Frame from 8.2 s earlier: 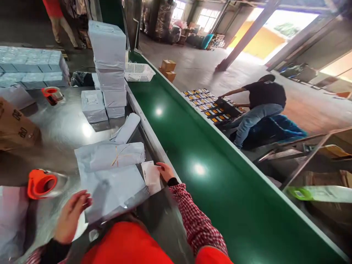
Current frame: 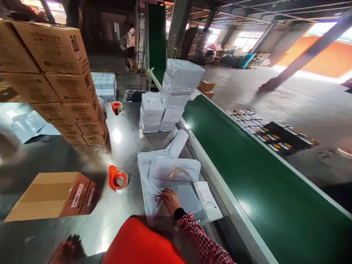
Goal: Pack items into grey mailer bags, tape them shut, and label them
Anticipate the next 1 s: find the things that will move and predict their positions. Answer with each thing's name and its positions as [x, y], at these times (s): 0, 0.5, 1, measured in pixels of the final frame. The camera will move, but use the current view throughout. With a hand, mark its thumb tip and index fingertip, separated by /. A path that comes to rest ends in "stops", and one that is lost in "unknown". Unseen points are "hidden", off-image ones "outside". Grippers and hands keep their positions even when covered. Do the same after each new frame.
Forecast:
grey mailer bag: [165, 192] [169, 180] [110, 225]
right hand: [162, 197]/[159, 198] [177, 156]/[176, 164] [116, 205]/[121, 209]

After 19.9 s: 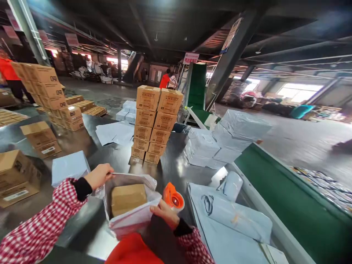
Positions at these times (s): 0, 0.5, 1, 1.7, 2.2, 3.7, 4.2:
grey mailer bag: [131, 205] [131, 209] [132, 202] [132, 202] [121, 203] [125, 199] [130, 204]
pair of stacked cardboard boxes: [129, 200] [129, 212] [133, 196] hidden hidden [127, 193] [127, 193]
left hand: [116, 174]/[113, 179] [105, 195]/[105, 187] [103, 193]/[108, 191] [108, 197]/[113, 202] [107, 196]/[109, 200] [91, 206]/[92, 200] [141, 219]/[144, 203]
right hand: [151, 205]/[143, 192] [152, 189]/[146, 191] [160, 179]/[156, 177] [124, 213]/[117, 212] [109, 193]/[108, 196] [115, 169]/[114, 173] [127, 166]/[127, 171]

